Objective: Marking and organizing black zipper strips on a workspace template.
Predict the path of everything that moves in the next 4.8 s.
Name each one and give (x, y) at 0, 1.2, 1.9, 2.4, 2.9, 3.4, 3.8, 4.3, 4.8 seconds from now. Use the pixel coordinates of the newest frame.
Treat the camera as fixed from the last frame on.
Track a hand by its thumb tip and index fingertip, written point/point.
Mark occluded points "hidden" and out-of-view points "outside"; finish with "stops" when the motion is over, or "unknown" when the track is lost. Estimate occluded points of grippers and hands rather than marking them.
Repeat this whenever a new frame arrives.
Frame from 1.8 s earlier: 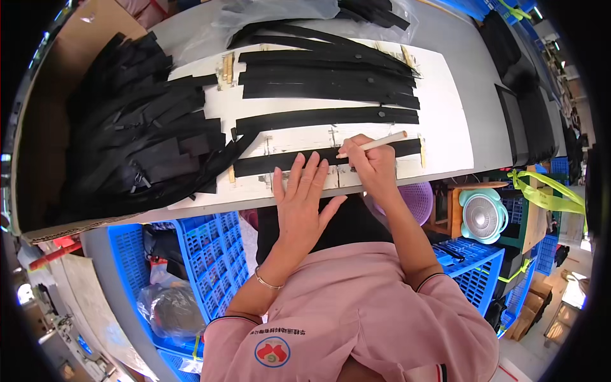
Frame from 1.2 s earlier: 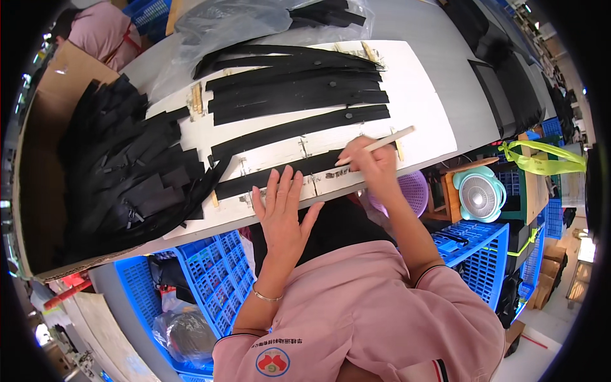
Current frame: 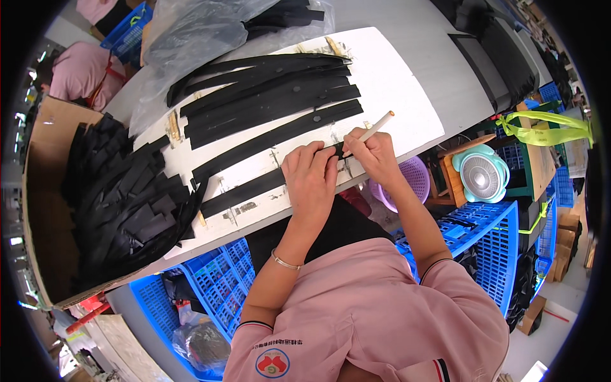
white marking pencil: (369, 133) (348, 129) (384, 170) (386, 170) (387, 168) (377, 170) (259, 173) (257, 176) (256, 178)
black zipper strip: (283, 177) (268, 128) stops
black zipper strip: hidden (237, 206) (273, 183) (276, 180) (277, 177) (275, 177) (278, 176) stops
left hand: (333, 160)/(331, 153) (289, 173)/(288, 165) (267, 199)/(260, 188) (233, 218)/(210, 205) (227, 216)/(207, 200) (233, 217)/(216, 201) stops
right hand: (347, 139)/(345, 147) (329, 121)/(335, 112) (370, 161)/(369, 151) (373, 157)/(370, 149) (375, 154)/(373, 148) (362, 151)/(356, 139) (232, 183)/(232, 183) (232, 184)/(234, 185) (236, 193)/(240, 200)

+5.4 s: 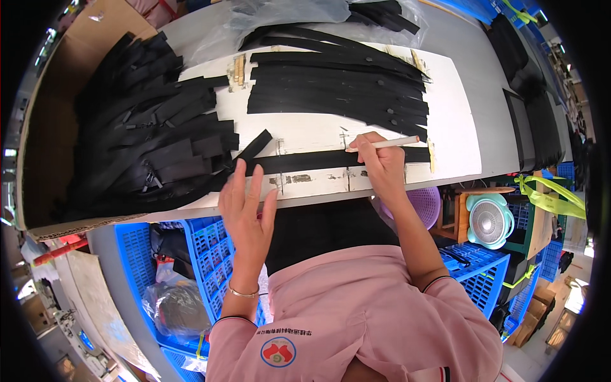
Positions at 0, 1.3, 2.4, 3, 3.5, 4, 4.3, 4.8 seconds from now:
white marking pencil: (384, 144) (440, 149) (432, 153) (440, 157) (400, 132) (396, 192) (424, 188) (427, 188)
black zipper strip: (334, 159) (344, 159) (339, 159) (343, 158) (338, 114) (336, 123) stops
black zipper strip: (193, 193) (193, 193) (193, 193) (193, 193) (210, 189) (321, 176) (352, 162) (338, 160)
left hand: (272, 192)/(261, 171) (330, 175)/(328, 161) (389, 162)/(388, 153) (333, 162)/(330, 147) (274, 148)/(273, 140) (376, 163)/(378, 152) (342, 184)/(340, 162) (285, 188)/(272, 161)
right hand: (360, 139)/(350, 147) (421, 142)/(409, 146) (410, 149)/(404, 154) (416, 150)/(408, 153) (380, 128)/(394, 116) (388, 178)/(395, 164) (411, 176)/(420, 163) (419, 171)/(423, 161)

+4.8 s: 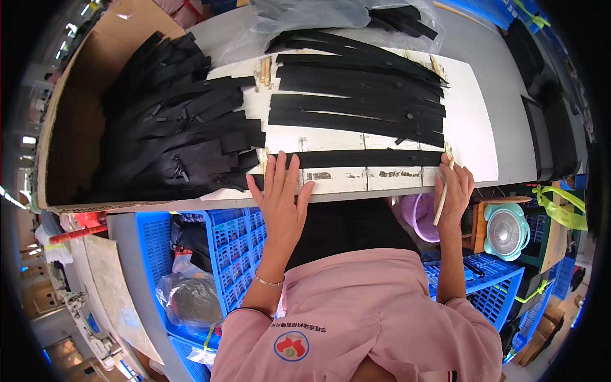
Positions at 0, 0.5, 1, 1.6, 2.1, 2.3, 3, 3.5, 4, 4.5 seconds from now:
white marking pencil: (444, 193) (364, 151) (339, 147) (336, 151) (404, 144) (399, 145) (394, 147) (426, 150) (446, 145) (446, 149)
left hand: (307, 186)/(296, 159) (311, 183)/(297, 159) (314, 182)/(299, 160) (314, 182)/(300, 159) (310, 184)/(297, 160) (309, 184)/(296, 160) (355, 167)/(354, 160) (353, 167)/(351, 161) (403, 166)/(404, 156) (407, 164)/(408, 155)
right hand: (437, 175)/(441, 166) (335, 154)/(327, 149) (314, 151)/(309, 150) (311, 157)/(311, 162) (380, 139)/(372, 146) (378, 140)/(370, 148) (375, 145)/(370, 155) (403, 147)/(394, 156) (430, 139)/(421, 147) (429, 142)/(421, 150)

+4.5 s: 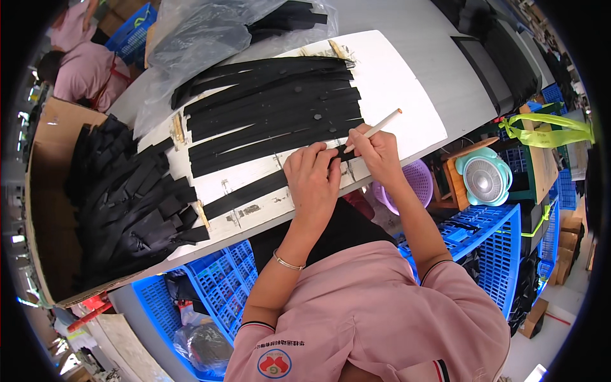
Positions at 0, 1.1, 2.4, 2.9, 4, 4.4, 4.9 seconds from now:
white marking pencil: (373, 131) (341, 123) (267, 235) (329, 164) (346, 174) (334, 183) (381, 159)
black zipper strip: (283, 179) (272, 148) (272, 120) stops
black zipper strip: hidden hidden hidden (236, 193) (253, 184) (247, 183) (268, 179)
black zipper strip: hidden hidden hidden (220, 196) (237, 183) (239, 176) (245, 157)
left hand: (336, 162)/(333, 154) (203, 245)/(194, 226) (200, 234)/(192, 222) (227, 209)/(220, 205) (245, 190)/(237, 173) (246, 173)/(235, 171) (233, 162)/(226, 160)
right hand: (351, 132)/(347, 142) (319, 131)/(325, 110) (245, 230)/(236, 225) (307, 154)/(302, 146) (327, 166)/(323, 156) (325, 179)/(311, 167) (353, 157)/(351, 143)

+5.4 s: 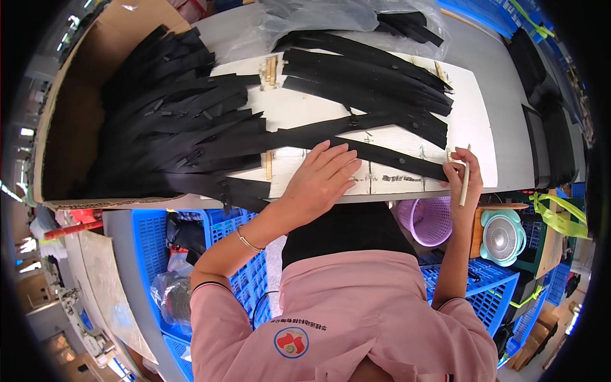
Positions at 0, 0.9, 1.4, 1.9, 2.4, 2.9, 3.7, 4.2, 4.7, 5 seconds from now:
white marking pencil: (466, 177) (471, 176) (445, 198) (448, 194) (354, 153) (344, 155) (385, 158) (405, 177) (401, 179) (409, 167)
black zipper strip: (361, 151) (362, 164) (366, 163) (362, 160) (362, 162) (359, 162) (355, 162) (359, 160) stops
left hand: (350, 185)/(359, 164) (324, 195)/(305, 160) (310, 194)/(297, 162) (315, 195)/(299, 162) (323, 193)/(299, 159) unknown
right hand: (447, 165)/(456, 150) (450, 165)/(461, 147) (442, 176)/(444, 170) (442, 174)/(442, 167) (324, 153)/(318, 151) (317, 155)/(317, 153) (352, 155)/(346, 161) (380, 156)/(379, 149) (378, 161)/(376, 153) (389, 149)/(386, 142)

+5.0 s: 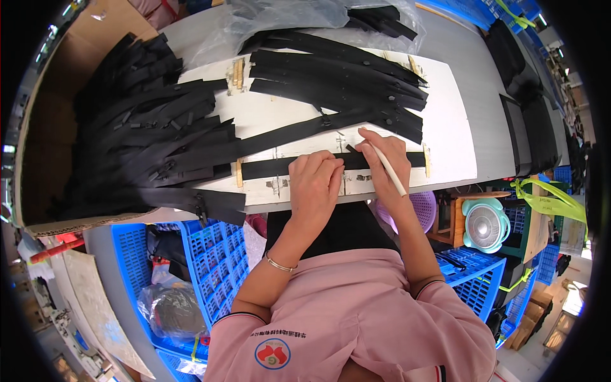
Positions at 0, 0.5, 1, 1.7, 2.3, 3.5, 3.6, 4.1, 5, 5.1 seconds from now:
white marking pencil: (385, 164) (378, 154) (376, 158) (434, 152) (424, 152) (412, 125) (415, 119) (419, 193) (425, 193) (426, 190)
black zipper strip: (336, 161) (337, 161) (335, 161) (335, 161) (332, 163) (337, 110) (341, 101) stops
black zipper strip: (300, 131) (300, 131) (300, 131) (300, 131) (300, 131) (305, 156) (321, 163) (327, 164) (334, 163) (333, 163)
left hand: (340, 168)/(339, 163) (337, 169)/(338, 163) (335, 170)/(336, 163) (334, 169)/(336, 162) (385, 165)/(387, 158) (356, 139)/(357, 128) (373, 160)/(373, 148) (376, 166)/(377, 153) (306, 198)/(288, 166) (305, 197)/(289, 165)
right hand: (363, 147)/(359, 140) (352, 151)/(348, 150) (350, 159)/(349, 163) (415, 145)/(405, 151) (405, 147)/(399, 151) (392, 125)/(405, 109) (399, 116)/(410, 102) (409, 179)/(413, 169) (418, 175)/(420, 167) (419, 175)/(421, 166)

